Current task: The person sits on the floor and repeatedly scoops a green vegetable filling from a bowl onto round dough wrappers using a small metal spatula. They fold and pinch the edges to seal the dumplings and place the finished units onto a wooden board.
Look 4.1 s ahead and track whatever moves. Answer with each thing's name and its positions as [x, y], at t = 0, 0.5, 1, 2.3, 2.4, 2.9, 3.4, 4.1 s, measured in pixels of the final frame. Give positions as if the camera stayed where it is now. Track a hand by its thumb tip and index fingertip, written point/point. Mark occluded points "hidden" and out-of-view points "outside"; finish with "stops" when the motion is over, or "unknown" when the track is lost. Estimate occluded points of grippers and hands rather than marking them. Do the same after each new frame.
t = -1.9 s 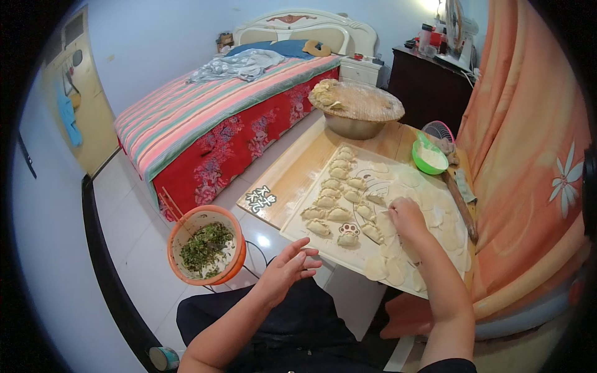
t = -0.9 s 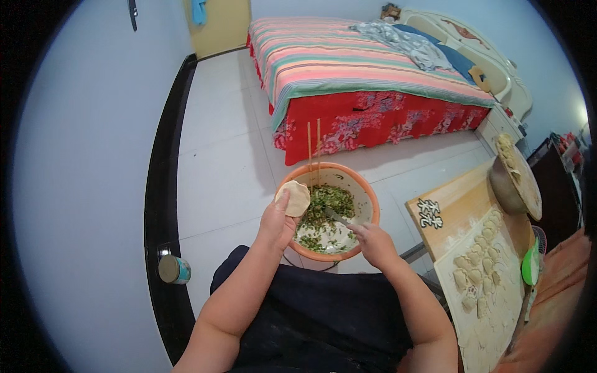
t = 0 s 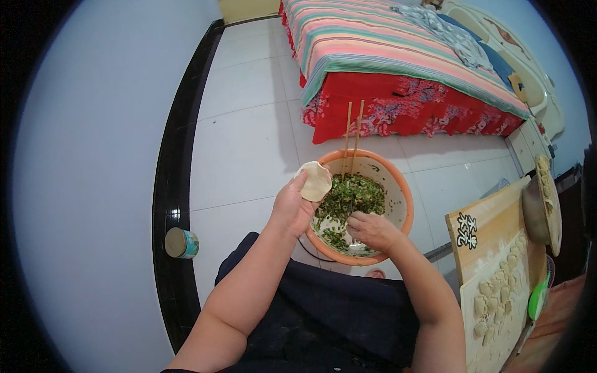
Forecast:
round dough wrapper (dumpling): [314, 181] [306, 177] [308, 178] [336, 194] [338, 193] [332, 193] [319, 185] [332, 195]
small metal spatula: [353, 224] [348, 200] [336, 215] [357, 213] [367, 212] [361, 212] [334, 228] [392, 207]
left hand: [302, 171]/[318, 166] [291, 167]/[309, 163] [293, 167]/[309, 162] [317, 173]/[340, 167] [319, 175]/[341, 172] [315, 174]/[335, 171] [299, 171]/[322, 171] [314, 178]/[334, 176]
right hand: [359, 235]/[353, 232] [350, 204]/[349, 196] [347, 220]/[345, 216] [375, 251]/[376, 242] [381, 251]/[384, 241] [379, 246]/[381, 236] [349, 234]/[348, 230] [418, 225]/[406, 218]

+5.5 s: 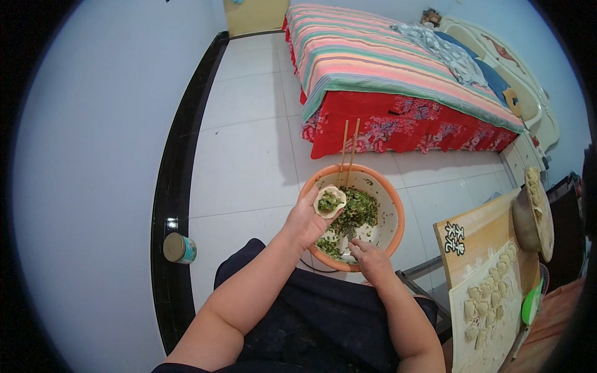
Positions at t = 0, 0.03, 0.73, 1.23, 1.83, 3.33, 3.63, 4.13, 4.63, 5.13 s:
round dough wrapper (dumpling): [329, 201] [330, 202] [359, 229] [359, 236] [366, 232] [361, 232] [363, 234] [360, 239] stops
small metal spatula: [352, 238] [352, 237] hidden hidden [363, 255] stops
left hand: [314, 186]/[330, 183] [314, 186]/[332, 183] [350, 218]/[366, 217] [359, 225]/[371, 219] [363, 239]/[366, 217] [359, 242]/[365, 220] [360, 244]/[365, 226] [361, 250]/[369, 230] [361, 252]/[365, 230] [362, 251]/[365, 239]
right hand: [359, 256]/[352, 245] [360, 256]/[353, 245] [363, 249]/[360, 242] [365, 242]/[370, 237] [373, 236]/[379, 228] [375, 240]/[379, 229] [374, 244]/[379, 230] [375, 245]/[377, 238] [373, 247]/[375, 239] [378, 245]/[381, 237]

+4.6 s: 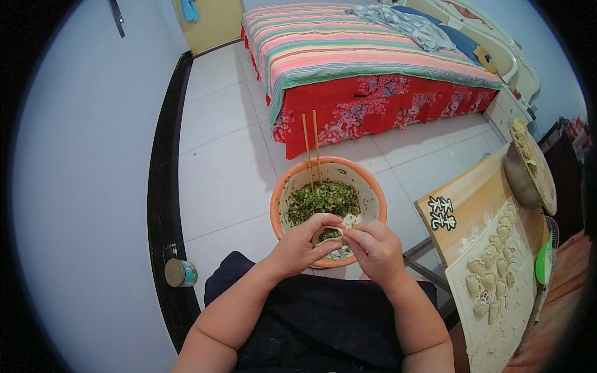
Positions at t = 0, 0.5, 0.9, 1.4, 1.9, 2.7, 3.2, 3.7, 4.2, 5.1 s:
round dough wrapper (dumpling): [330, 235] [334, 235] [335, 236] [336, 234] [338, 221] [340, 223] [344, 227] [344, 232] stops
left hand: [338, 246]/[337, 223] [337, 245]/[338, 233] [340, 248]/[340, 236] [340, 247]/[336, 235] [343, 239]/[346, 213] [342, 234]/[346, 216] [342, 230]/[350, 214] [344, 231]/[351, 218] [343, 228]/[350, 216] [339, 225]/[346, 213]
right hand: [349, 239]/[348, 231] [353, 237]/[354, 228] [351, 239]/[350, 229] [351, 236]/[352, 228] [352, 229]/[354, 220] [352, 229]/[354, 219] [354, 227]/[354, 217] [352, 225]/[356, 214] [349, 222]/[351, 207] [351, 226]/[354, 202]

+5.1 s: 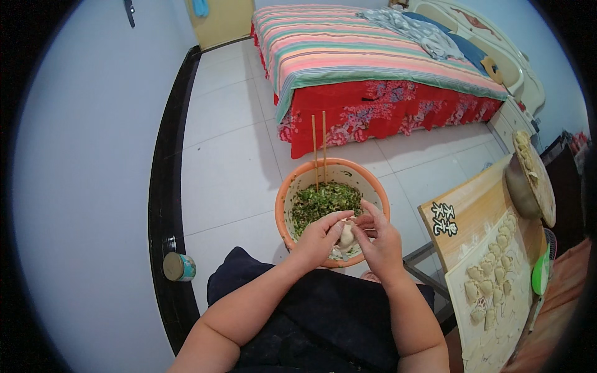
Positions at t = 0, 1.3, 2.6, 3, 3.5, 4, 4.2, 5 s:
round dough wrapper (dumpling): [346, 234] [349, 230] [345, 235] [362, 252] [511, 268] [510, 251] stops
round dough wrapper (dumpling): hidden hidden hidden hidden hidden [516, 256] [515, 258] [386, 235]
left hand: [343, 225]/[350, 214] [353, 233]/[358, 216] [332, 206]/[360, 217] [358, 226]/[376, 231] [396, 267]/[397, 254] [389, 251]/[390, 240] [386, 245]/[387, 237] [378, 219]/[389, 220]
right hand: [355, 227]/[360, 204] [360, 226]/[365, 207] [352, 234]/[359, 210] [364, 266]/[369, 242] [503, 271]/[509, 261] [514, 253]/[517, 248] [514, 256]/[515, 254] [402, 219]/[393, 218]

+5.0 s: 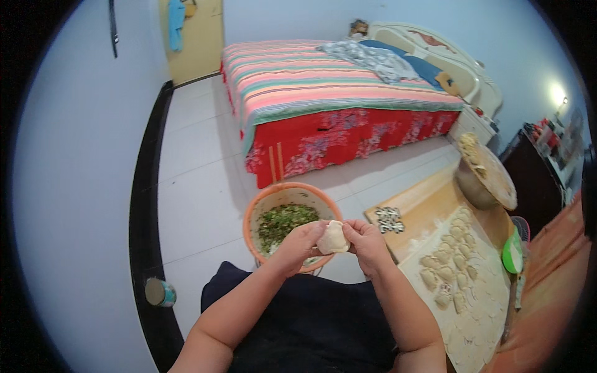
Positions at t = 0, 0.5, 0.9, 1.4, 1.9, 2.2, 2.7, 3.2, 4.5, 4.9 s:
round dough wrapper (dumpling): [333, 238] [301, 229] [295, 219] [260, 210] [260, 210] [262, 210] [262, 212] [255, 213] [274, 219] [274, 220]
small metal spatula: [300, 254] [300, 254] [300, 254] [302, 252] [293, 230] [291, 235] [277, 251] [300, 232] [287, 221] [288, 225]
left hand: [323, 223]/[335, 225] [292, 217]/[297, 217] [280, 213]/[299, 217] [254, 204]/[261, 201] [252, 205]/[259, 200] [251, 204]/[261, 202] [251, 206]/[261, 204] [247, 208]/[255, 205] [258, 210]/[275, 208] [259, 209]/[276, 207]
right hand: [346, 222]/[339, 224] [307, 227]/[308, 215] [296, 229]/[292, 218] [311, 259]/[298, 253] [303, 239]/[300, 235] [294, 242]/[292, 237] [290, 254]/[288, 251] [321, 223]/[314, 227] [312, 243]/[303, 232] [313, 240]/[303, 233]

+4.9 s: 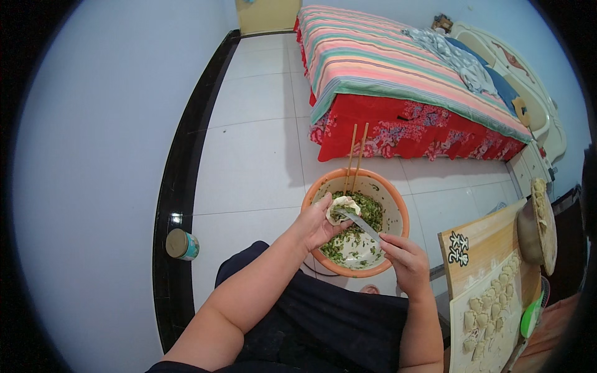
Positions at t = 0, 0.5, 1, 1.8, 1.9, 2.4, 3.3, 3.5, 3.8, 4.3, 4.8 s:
round dough wrapper (dumpling): [343, 210] [334, 205] [355, 213] [376, 233] [376, 236] [373, 236] [366, 232] [365, 233] [365, 230] [365, 234] [367, 239]
small metal spatula: [363, 225] [358, 225] [357, 256] stops
left hand: [329, 193]/[348, 196] [320, 188]/[337, 187] [332, 197]/[360, 196] [367, 222]/[384, 218] [370, 225]/[384, 223] [376, 246]/[379, 222] [368, 238]/[370, 217] [368, 241]/[370, 218] [367, 236]/[369, 215] [367, 242]/[372, 220] [368, 251]/[374, 225]
right hand: [384, 250]/[379, 241] [370, 241]/[362, 231] [369, 254]/[363, 237] [384, 241]/[389, 239] [385, 240]/[390, 238] [400, 239]/[405, 227] [376, 242]/[381, 234] [378, 241]/[383, 234] [378, 243]/[382, 233] [381, 244]/[387, 233] [380, 248]/[385, 234]

